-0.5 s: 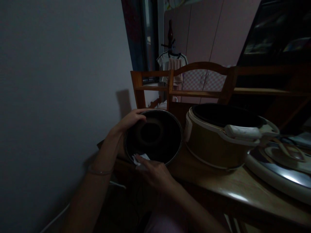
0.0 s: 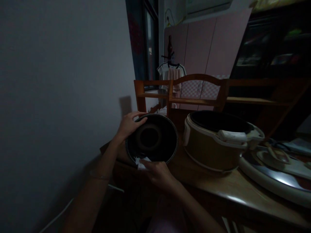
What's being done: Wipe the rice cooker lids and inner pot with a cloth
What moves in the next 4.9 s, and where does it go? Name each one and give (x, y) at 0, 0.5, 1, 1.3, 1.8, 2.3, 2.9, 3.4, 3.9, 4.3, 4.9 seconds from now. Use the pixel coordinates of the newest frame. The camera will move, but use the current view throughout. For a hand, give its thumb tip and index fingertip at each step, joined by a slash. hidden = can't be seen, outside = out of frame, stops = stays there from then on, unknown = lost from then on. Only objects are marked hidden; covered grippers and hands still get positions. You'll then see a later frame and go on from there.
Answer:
black inner pot: (151, 140) (152, 139) (144, 140) (144, 141) (150, 140) (151, 139) stops
white wiping cloth: (142, 163) (142, 164) (139, 167) (137, 169) (147, 165) (152, 162) stops
left hand: (146, 119)/(146, 114) (138, 143)/(128, 132) (128, 138)/(123, 128) (129, 135)/(128, 124) (139, 130)/(143, 118) (142, 128)/(146, 116) (145, 126)/(149, 115) stops

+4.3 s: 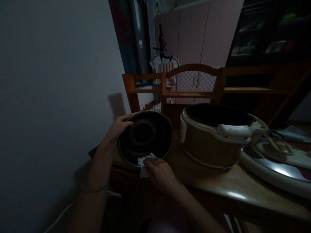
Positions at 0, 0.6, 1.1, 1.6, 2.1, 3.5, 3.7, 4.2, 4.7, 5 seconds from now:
black inner pot: (145, 138) (146, 139) (146, 139) (146, 141) (142, 145) (144, 138) (145, 138) (149, 141) (149, 144) (149, 144)
white wiping cloth: (145, 164) (146, 164) (145, 165) (153, 163) (148, 170) (145, 165) (146, 166) (147, 168) (151, 169) (151, 169)
left hand: (135, 125)/(140, 112) (135, 125)/(140, 112) (135, 125)/(141, 112) (137, 127)/(144, 113) (132, 129)/(142, 114) (138, 117)/(145, 110) (140, 118)/(149, 112) (145, 120)/(156, 114) (147, 125)/(160, 116) (146, 124)/(159, 116)
right hand: (149, 169)/(143, 164) (149, 169)/(143, 164) (149, 169)/(143, 163) (156, 167)/(150, 164) (151, 175)/(144, 170) (147, 164)/(149, 166) (147, 164)/(149, 166) (149, 166)/(149, 167) (153, 172)/(148, 166) (153, 171)/(149, 166)

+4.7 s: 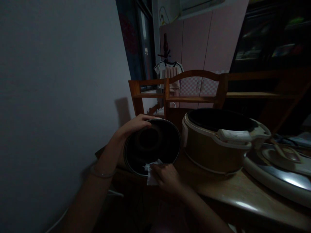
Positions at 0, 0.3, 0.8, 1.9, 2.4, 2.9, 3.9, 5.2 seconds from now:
white wiping cloth: (153, 172) (153, 171) (152, 170) (152, 172) (152, 171) (151, 170) (138, 168) (151, 169)
right hand: (155, 174)/(151, 168) (155, 173)/(151, 168) (153, 171)/(151, 168) (154, 174)/(151, 170) (157, 175)/(150, 168) (157, 175)/(150, 165) (139, 168)/(137, 162) (153, 170)/(151, 168)

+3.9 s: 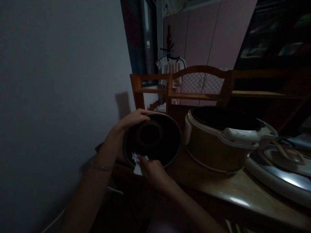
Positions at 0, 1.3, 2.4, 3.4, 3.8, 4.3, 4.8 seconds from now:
white wiping cloth: (139, 164) (153, 165) (138, 162) (138, 164) (140, 165) (149, 166) (158, 165)
right hand: (140, 164)/(138, 159) (155, 167)/(152, 165) (141, 160)/(142, 162) (139, 165)/(136, 158) (143, 166)/(138, 160) (151, 168)/(145, 162) (159, 167)/(154, 163)

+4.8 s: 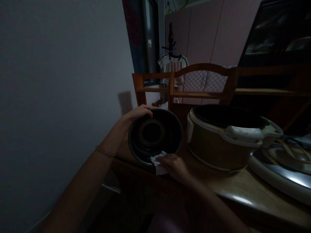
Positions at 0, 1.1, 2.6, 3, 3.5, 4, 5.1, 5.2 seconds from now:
white wiping cloth: (160, 162) (166, 162) (150, 163) (146, 161) (150, 162) (161, 163) (175, 149) (175, 149)
left hand: (152, 118)/(162, 113) (156, 118)/(165, 115) (155, 118)/(164, 114) (155, 118)/(164, 114) (154, 118)/(164, 113) (157, 118)/(166, 114) (160, 118)/(170, 113) (160, 118)/(171, 113)
right hand: (161, 164)/(156, 161) (167, 163)/(162, 161) (151, 163)/(148, 160) (147, 164)/(145, 157) (151, 167)/(147, 158) (162, 163)/(158, 157) (175, 155)/(171, 153) (175, 155)/(171, 154)

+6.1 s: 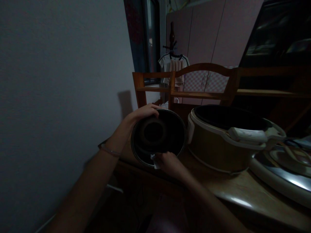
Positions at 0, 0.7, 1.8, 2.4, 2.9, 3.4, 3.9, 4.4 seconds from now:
white wiping cloth: (156, 161) (147, 160) (145, 160) (145, 160) (146, 162) (149, 163) (151, 164) (157, 165)
left hand: (157, 117)/(167, 114) (166, 112)/(166, 110) (157, 117)/(166, 114) stops
right hand: (157, 159)/(156, 161) (148, 158)/(147, 160) (146, 157)/(145, 159) (146, 158)/(144, 157) (147, 160)/(144, 158) (150, 162)/(146, 158) (155, 166)/(147, 159) (159, 168)/(153, 162)

